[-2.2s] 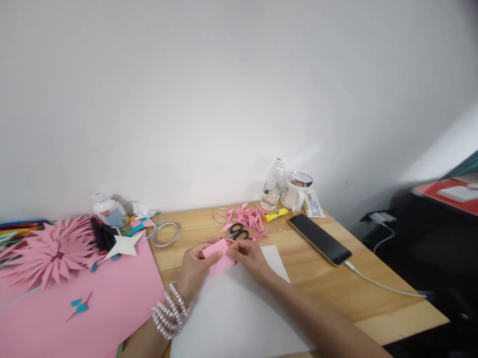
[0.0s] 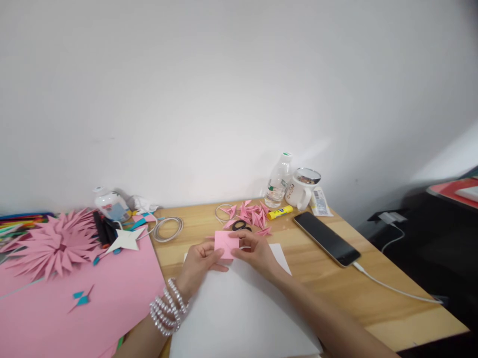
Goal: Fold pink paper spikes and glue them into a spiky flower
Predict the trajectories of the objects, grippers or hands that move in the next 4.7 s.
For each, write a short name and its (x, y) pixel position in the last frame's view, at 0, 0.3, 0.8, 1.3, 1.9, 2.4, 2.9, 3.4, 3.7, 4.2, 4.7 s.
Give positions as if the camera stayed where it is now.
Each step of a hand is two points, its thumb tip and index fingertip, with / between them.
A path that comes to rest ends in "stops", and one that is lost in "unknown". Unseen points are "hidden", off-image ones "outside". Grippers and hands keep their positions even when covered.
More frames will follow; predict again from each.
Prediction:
small folded pink paper: (226, 244) (227, 244) (226, 242) (226, 243) (224, 243) (229, 251) (227, 248) (230, 251) (230, 255) (233, 250) (231, 250)
left hand: (227, 249)/(230, 248) (227, 249)/(230, 248) (226, 248)/(228, 249) (226, 248)/(226, 251) (227, 249)/(229, 250) (231, 257)/(231, 255) (227, 250)/(226, 258) (230, 254)/(224, 266) (228, 257)/(220, 268) (224, 247)/(221, 261) (226, 249)/(227, 257)
right hand: (232, 252)/(230, 238) (232, 252)/(231, 237) (232, 253)/(232, 235) (234, 252)/(230, 232) (235, 255)/(230, 233) (234, 251)/(232, 244) (234, 246)/(235, 242) (233, 250)/(236, 236) (232, 253)/(230, 244) (238, 239)/(240, 242) (235, 243)/(239, 238)

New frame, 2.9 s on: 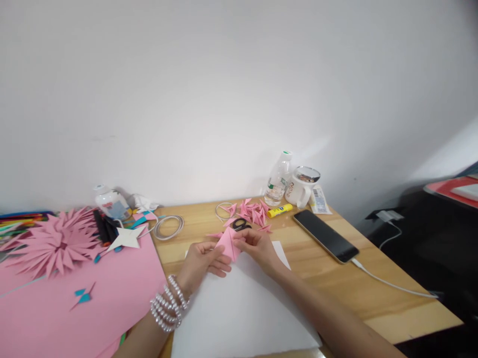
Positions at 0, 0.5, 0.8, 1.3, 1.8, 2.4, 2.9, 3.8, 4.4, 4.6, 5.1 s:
left hand: (228, 247)/(227, 255) (230, 251)/(224, 262) (229, 254)/(220, 264) (225, 243)/(222, 258) (227, 246)/(227, 254) (222, 242)/(225, 246) (226, 245)/(229, 250) (228, 250)/(230, 243) (227, 247)/(229, 245) (226, 248)/(228, 240) (229, 250)/(230, 241)
right hand: (234, 243)/(235, 239) (233, 247)/(237, 233) (233, 250)/(231, 241) (238, 236)/(241, 239) (236, 240)/(239, 235) (235, 250)/(224, 250) (233, 247)/(232, 251) (232, 245)/(234, 248) (234, 245)/(235, 247) (234, 244)/(235, 246) (232, 248)/(233, 242)

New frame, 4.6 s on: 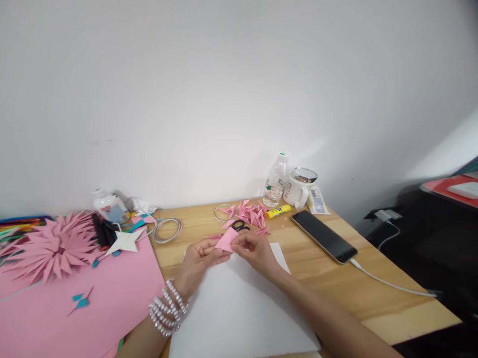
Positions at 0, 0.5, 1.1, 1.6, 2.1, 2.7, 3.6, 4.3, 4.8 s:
small folded pink paper: (226, 241) (226, 242) (228, 246) (226, 244) (226, 256) (222, 255) stops
left hand: (225, 250)/(227, 242) (227, 252)/(229, 243) (230, 256)/(229, 253) (224, 252)/(225, 247) (225, 251)/(224, 251) (226, 246)/(224, 251) (231, 251)/(223, 260) (230, 253)/(228, 261) (234, 262)/(229, 258)
right hand: (233, 246)/(234, 248) (231, 250)/(232, 244) (228, 257)/(231, 242) (229, 259)/(228, 231) (230, 249)/(232, 246) (231, 247)/(222, 250) (229, 256)/(221, 257) (228, 255)/(227, 254) (231, 247)/(230, 252)

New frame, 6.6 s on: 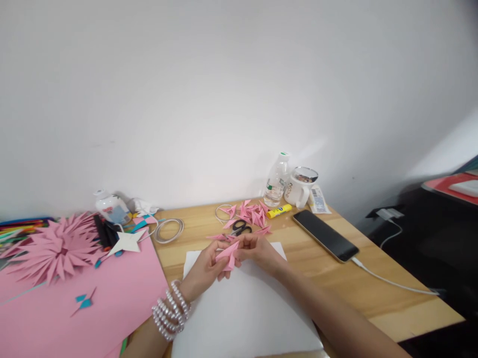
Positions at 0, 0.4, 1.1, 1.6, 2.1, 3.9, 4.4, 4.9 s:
small folded pink paper: (229, 256) (230, 257) (228, 262) (230, 264) (230, 262) (234, 249) (233, 254) (235, 264)
left hand: (235, 256)/(232, 253) (238, 264)/(236, 255) (240, 265)/(233, 255) (240, 267)/(237, 251) (240, 265)/(237, 244) (215, 242)/(216, 236) (232, 253)/(226, 272) (234, 260)/(226, 283)
right hand: (235, 255)/(231, 251) (234, 255)/(233, 247) (233, 250)/(234, 253) (234, 250)/(238, 253) (232, 240)/(239, 255) (231, 250)/(230, 245) stops

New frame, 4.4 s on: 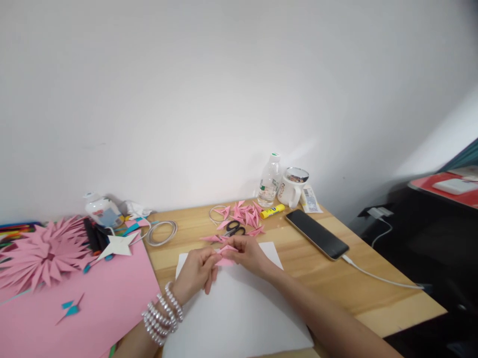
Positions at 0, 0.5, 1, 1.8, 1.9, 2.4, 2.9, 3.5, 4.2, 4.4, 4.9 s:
small folded pink paper: (226, 256) (227, 265) (219, 247) (220, 257) (220, 257) (221, 258) (220, 257) (213, 252) (215, 254) (215, 252) (217, 258)
left hand: (224, 254)/(218, 274) (226, 261)/(218, 284) (223, 253)/(221, 257) (221, 256)/(217, 253) (221, 256)/(217, 254) (222, 257)/(216, 255) (221, 256)/(217, 258) (212, 250)/(209, 249) (215, 251)/(211, 248) (213, 249)/(209, 247) (217, 254)/(214, 249)
right hand: (222, 253)/(223, 254) (225, 254)/(225, 258) (223, 250)/(230, 250) (221, 255)/(227, 252) (222, 256)/(227, 252) (222, 257)/(227, 252) (222, 260)/(228, 252) (217, 265)/(227, 253) (217, 261)/(223, 267) (217, 260)/(217, 256) (220, 259)/(221, 255)

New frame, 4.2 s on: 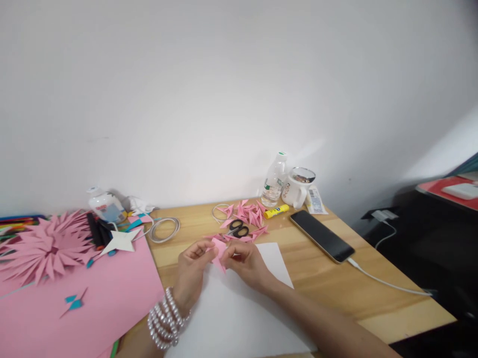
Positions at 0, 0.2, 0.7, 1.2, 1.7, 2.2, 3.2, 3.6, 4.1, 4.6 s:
small folded pink paper: (219, 253) (219, 251) (221, 257) (222, 257) (221, 258) (223, 259) (221, 243) (220, 252) (215, 250) (213, 252)
left hand: (219, 250)/(215, 247) (217, 248)/(213, 245) (221, 253)/(218, 248) (222, 252)/(220, 251) (219, 252)/(222, 257) (217, 252)/(218, 260) (222, 250)/(219, 246) (225, 252)/(225, 257) (221, 251)/(223, 243) (217, 255)/(219, 250)
right hand: (221, 260)/(227, 266) (222, 259)/(221, 254) (224, 258)/(225, 254) (224, 254)/(224, 249) (225, 253)/(225, 255) (226, 252)/(228, 258) (225, 255)/(228, 250) (223, 256)/(226, 255) stops

